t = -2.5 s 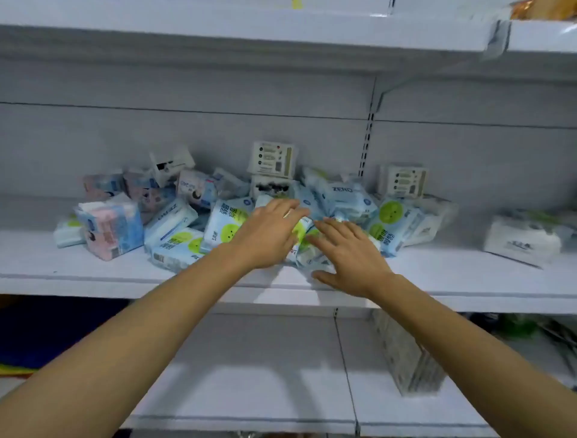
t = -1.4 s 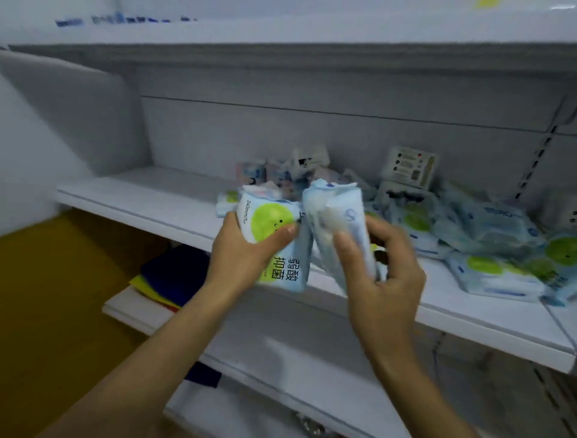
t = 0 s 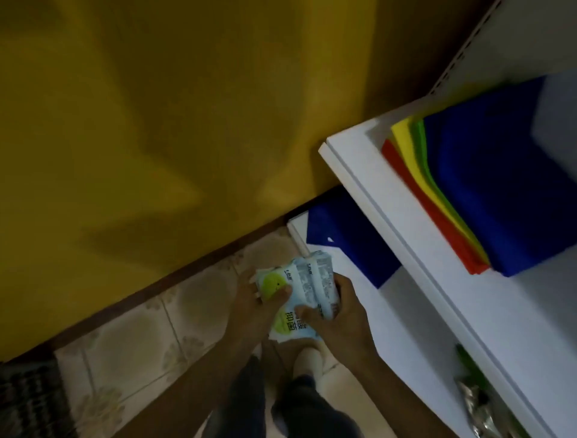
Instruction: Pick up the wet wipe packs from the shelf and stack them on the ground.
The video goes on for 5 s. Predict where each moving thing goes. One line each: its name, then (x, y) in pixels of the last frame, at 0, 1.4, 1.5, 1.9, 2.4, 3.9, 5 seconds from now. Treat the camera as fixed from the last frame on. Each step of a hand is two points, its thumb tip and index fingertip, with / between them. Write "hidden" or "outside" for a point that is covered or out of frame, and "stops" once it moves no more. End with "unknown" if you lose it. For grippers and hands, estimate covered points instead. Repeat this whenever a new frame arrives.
blue wipe pack with green circles: (283, 303) (308, 288) stops
left hand: (293, 292)/(278, 274) (292, 314)/(301, 276) (301, 304)/(316, 259) (491, 389)/outside unknown
right hand: (296, 311)/(314, 279) (316, 310)/(334, 284) (325, 311)/(347, 281) outside unknown

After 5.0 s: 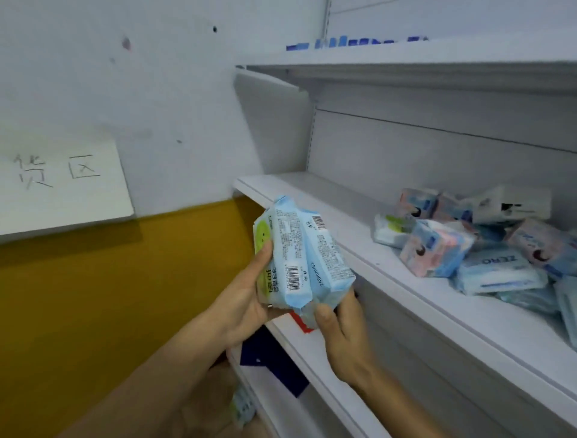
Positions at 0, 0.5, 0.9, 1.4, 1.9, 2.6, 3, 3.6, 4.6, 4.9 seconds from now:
blue wipe pack with green circles: (281, 257) (197, 287) (202, 331) (213, 412) (219, 410) (222, 416) stops
blue ZERO wipe pack with green circles: (325, 260) (202, 323) (218, 333) (226, 415) (234, 412) stops
left hand: (276, 242)/(299, 244) (188, 285)/(196, 282) (215, 335)/(211, 328) (218, 395)/(210, 414) (228, 410)/(223, 415) (197, 344)/(200, 312) (243, 369)/(244, 319) outside outside outside
right hand: (311, 292)/(307, 257) (182, 309)/(204, 276) (203, 347)/(210, 321) (226, 404)/(226, 405) (240, 409)/(242, 402) (221, 353)/(229, 327) (271, 391)/(285, 352) outside outside outside

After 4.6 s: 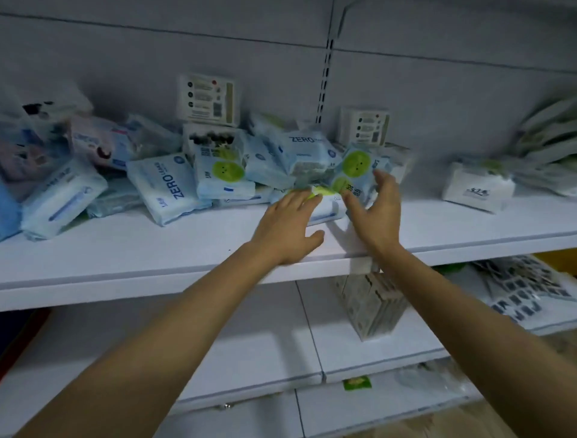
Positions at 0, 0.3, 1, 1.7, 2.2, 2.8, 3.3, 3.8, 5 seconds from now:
blue ZERO wipe pack with green circles: (319, 204) (328, 208) (348, 185) (242, 227) hidden hidden outside outside outside
blue wipe pack with green circles: (360, 174) (359, 180) (406, 156) (299, 190) hidden hidden outside outside outside
left hand: (323, 227)/(320, 188) (329, 229)/(307, 207) (292, 180)/(290, 190) (188, 192)/(198, 195) unknown
right hand: (344, 192)/(370, 173) (353, 188)/(378, 183) (376, 178)/(398, 153) (267, 196)/(267, 169) unknown

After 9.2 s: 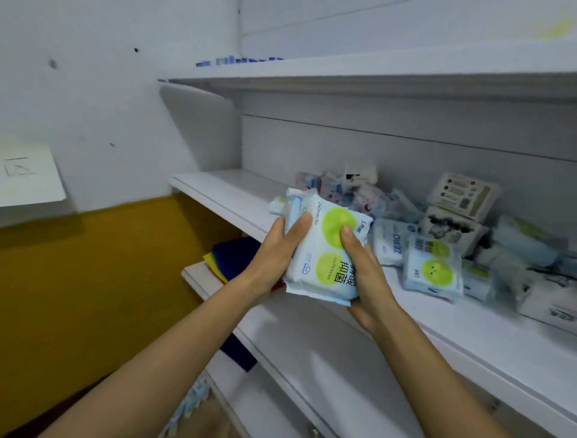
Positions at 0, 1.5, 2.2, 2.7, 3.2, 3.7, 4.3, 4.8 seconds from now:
light blue ZERO wipe pack: (296, 212) (189, 344) (205, 380) (214, 399) stops
blue ZERO wipe pack with green circles: (328, 251) (173, 354) (195, 391) (205, 410) stops
left hand: (313, 209)/(313, 219) (163, 337)/(160, 335) unknown
right hand: (338, 227)/(327, 224) (169, 346)/(188, 331) unknown

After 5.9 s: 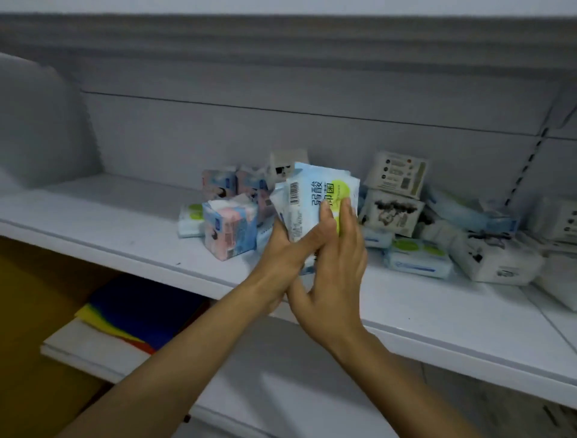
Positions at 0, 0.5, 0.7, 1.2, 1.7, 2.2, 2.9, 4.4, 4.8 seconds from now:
light blue ZERO wipe pack: (283, 203) outside outside (96, 428) outside outside outside hidden hidden
blue wipe pack with green circles: (323, 204) outside outside outside outside outside outside hidden hidden
left hand: (332, 224)/(326, 202) outside/(15, 292) outside outside outside outside outside (144, 252)/(124, 202) (379, 279)/(362, 235)
right hand: (288, 262)/(326, 202) outside/(13, 266) outside outside/(88, 430) outside outside outside (158, 254)/(161, 220) (396, 287)/(402, 258)

